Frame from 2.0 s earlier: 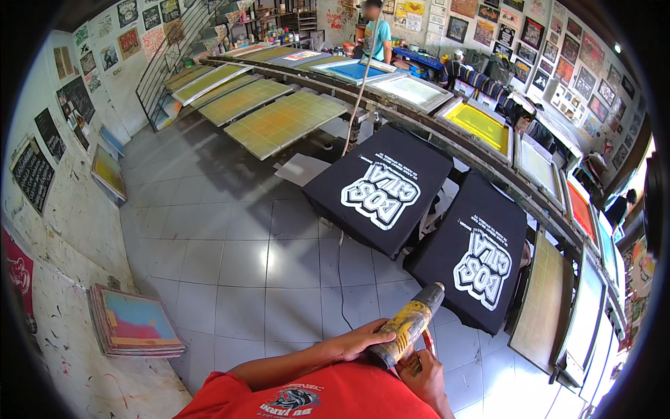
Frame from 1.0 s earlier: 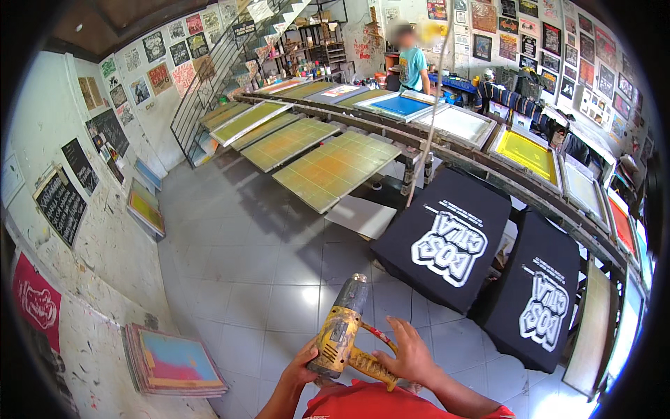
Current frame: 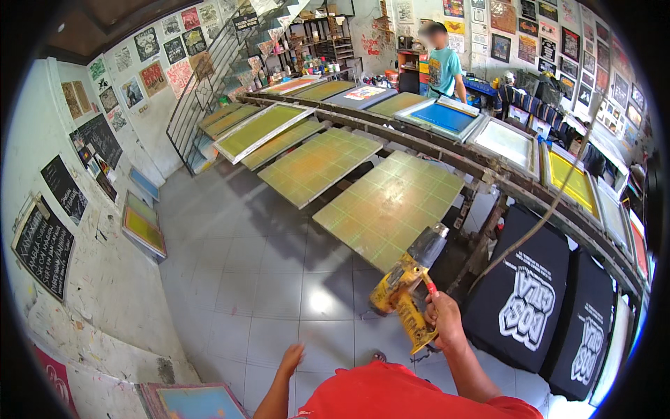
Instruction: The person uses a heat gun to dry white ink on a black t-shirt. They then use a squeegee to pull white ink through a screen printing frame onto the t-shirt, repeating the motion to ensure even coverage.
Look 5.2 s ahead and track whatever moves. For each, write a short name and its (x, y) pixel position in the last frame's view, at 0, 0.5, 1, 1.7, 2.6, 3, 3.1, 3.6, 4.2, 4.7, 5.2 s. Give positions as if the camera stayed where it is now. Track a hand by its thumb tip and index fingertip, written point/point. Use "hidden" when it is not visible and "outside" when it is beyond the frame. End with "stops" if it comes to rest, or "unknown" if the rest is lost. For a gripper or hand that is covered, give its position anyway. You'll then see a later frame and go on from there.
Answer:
yellow heat gun: (406, 275) (348, 151) (351, 141) (375, 145) (389, 153) (437, 201) (465, 215) (418, 48) (346, 42) (347, 44) (347, 50)
left hand: (302, 348)/(301, 346) (287, 350)/(287, 355) (239, 251)/(239, 254) (267, 276)/(265, 280) (267, 258)/(265, 263) (278, 255)/(277, 260) (283, 252)/(282, 258) (274, 251)/(274, 252) (257, 256)/(256, 263) (245, 273)/(247, 274) (248, 278)/(249, 281)
right hand: (435, 293)/(426, 302) (427, 217)/(421, 225) (428, 207)/(424, 215) (427, 208)/(424, 214) (438, 208)/(433, 214) (468, 238)/(466, 244) (477, 246)/(473, 248) (416, 25)/(425, 33) (402, 35)/(405, 41) (396, 41)/(397, 47) (391, 51)/(395, 56)

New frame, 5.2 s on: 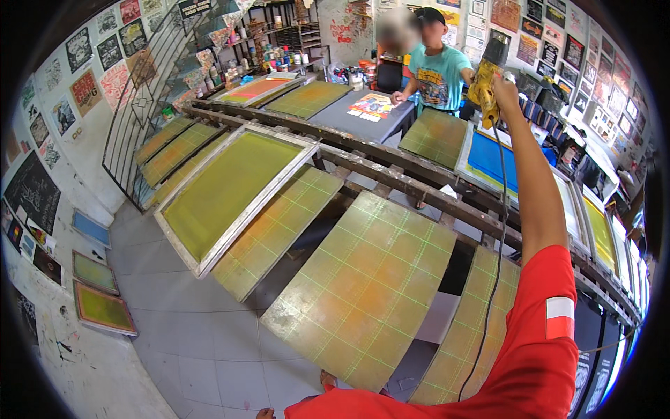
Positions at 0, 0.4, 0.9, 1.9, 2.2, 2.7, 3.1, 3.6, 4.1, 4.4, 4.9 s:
yellow heat gun: (486, 81) (380, 80) stops
left hand: (273, 410)/(272, 408) (273, 411)/(275, 411) (263, 375)/(262, 377) (274, 409)/(272, 407) (273, 413)/(272, 414) (242, 402)/(242, 404) (243, 398)/(241, 400) (269, 396)/(266, 393) outside/(293, 416) (294, 418)/(289, 412) (294, 408)/(289, 402)
right hand: (489, 75)/(488, 84) (453, 135)/(454, 134) (387, 280)/(396, 258) (454, 412)/(478, 398) outside/(474, 414) outside outside outside outside outside outside

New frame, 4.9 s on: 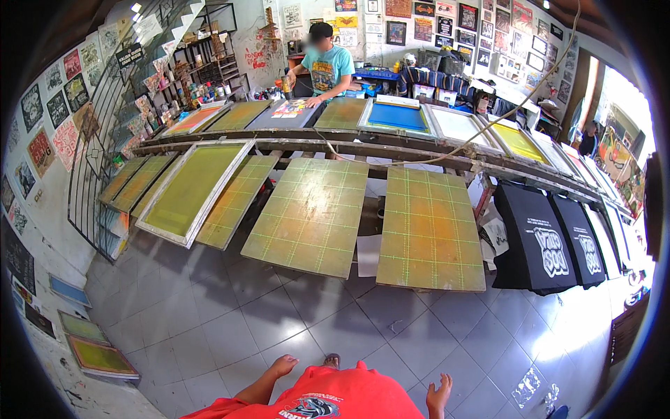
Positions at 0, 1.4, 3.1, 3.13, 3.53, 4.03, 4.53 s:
left hand: (299, 360)/(294, 360) (285, 350)/(280, 350) (452, 356)/(446, 350) (461, 354)/(456, 348) (573, 299)/(577, 289) (581, 279)/(581, 265) (595, 297)/(593, 285)
right hand: (432, 386)/(442, 375) (410, 383)/(420, 374) (493, 400)/(502, 396) (494, 399)/(502, 395) outside (520, 417)/outside (598, 334)/(598, 334)

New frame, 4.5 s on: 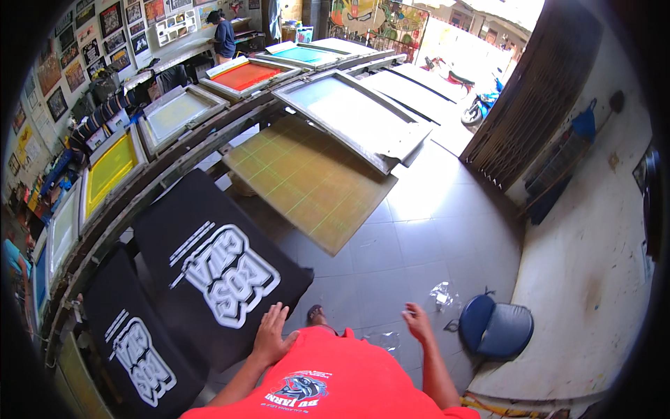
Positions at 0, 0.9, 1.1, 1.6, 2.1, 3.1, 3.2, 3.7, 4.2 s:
screen printing frame with white ink: (353, 117) (357, 118) (354, 121) (351, 124) (317, 173) (150, 345) (147, 351) (141, 353) (141, 345)
metal-handled squeegee: (406, 144) (402, 150) (401, 152) (404, 157) (397, 215) (222, 397) (212, 407) outside (176, 415)
left hand: (299, 333)/(285, 307) (356, 167)/(338, 177) (351, 165)/(338, 178) (359, 156)/(349, 174) (327, 237)/(324, 256) outside outside (134, 415)/outside (130, 408)/outside
right hand: (402, 313)/(406, 305) (416, 117)/(415, 119) (406, 117)/(402, 124) (412, 120)/(405, 125) (402, 145)/(394, 151) (213, 292)/(222, 298) (206, 303)/(216, 307) (195, 341)/(205, 342) (193, 338)/(204, 336)

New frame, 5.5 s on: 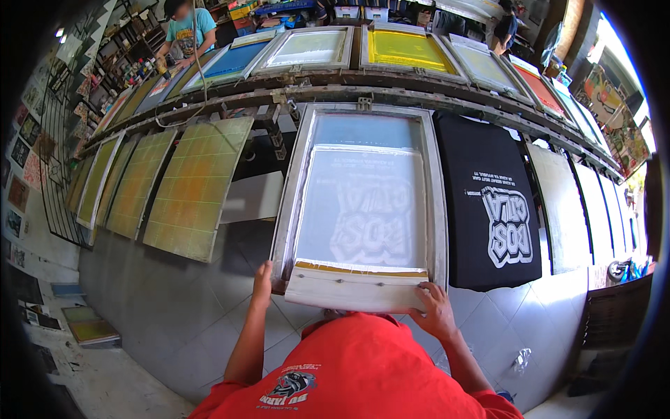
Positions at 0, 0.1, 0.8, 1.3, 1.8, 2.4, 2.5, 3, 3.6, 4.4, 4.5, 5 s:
metal-handled squeegee: (357, 289) (358, 289) (358, 278) (356, 265) (370, 188) (361, 134) (361, 134) (355, 168) (352, 208) (369, 155) (369, 169) (359, 261)
left hand: (268, 260)/(275, 264) (263, 259)/(274, 262) (269, 259)/(277, 265) (306, 268)/(295, 238) (318, 195)/(312, 180) (320, 143)/(316, 135) (321, 146)/(317, 137) (319, 202)/(310, 192) (316, 252)/(307, 242) (320, 153)/(322, 145) (317, 168)/(321, 159) (297, 274)/(303, 259)
right hand: (414, 306)/(422, 284) (410, 312)/(417, 288) (418, 294)/(419, 279) (423, 276)/(422, 265) (431, 199)/(434, 186) (405, 136)/(406, 128) (406, 135)/(405, 126) (396, 148)/(390, 142) (397, 176)/(389, 170) (417, 165)/(414, 158) (418, 181)/(415, 172) (419, 264)/(416, 257)

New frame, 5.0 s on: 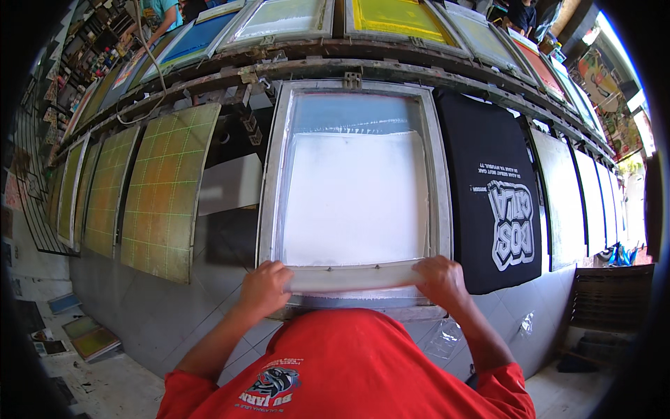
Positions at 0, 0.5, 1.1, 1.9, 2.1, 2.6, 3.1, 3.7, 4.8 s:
metal-handled squeegee: (354, 278) (363, 131) (363, 160) (354, 297) (356, 284) (354, 279) (353, 299) (356, 199) (354, 303)
left hand: (285, 293)/(290, 277) (303, 134)/(310, 125) (299, 169)/(308, 153) (288, 302)/(296, 288) (287, 291)/(294, 282) (292, 288)/(299, 269) (290, 304)/(301, 287) (294, 212)/(308, 187) (292, 313)/(302, 295)
right hand: (420, 277)/(417, 270) (423, 143)/(418, 133) (423, 171)/(412, 158) (421, 301)/(414, 290) (425, 286)/(415, 275) (420, 280)/(415, 269) (416, 307)/(411, 288) (417, 210)/(407, 189) (417, 308)/(411, 292)

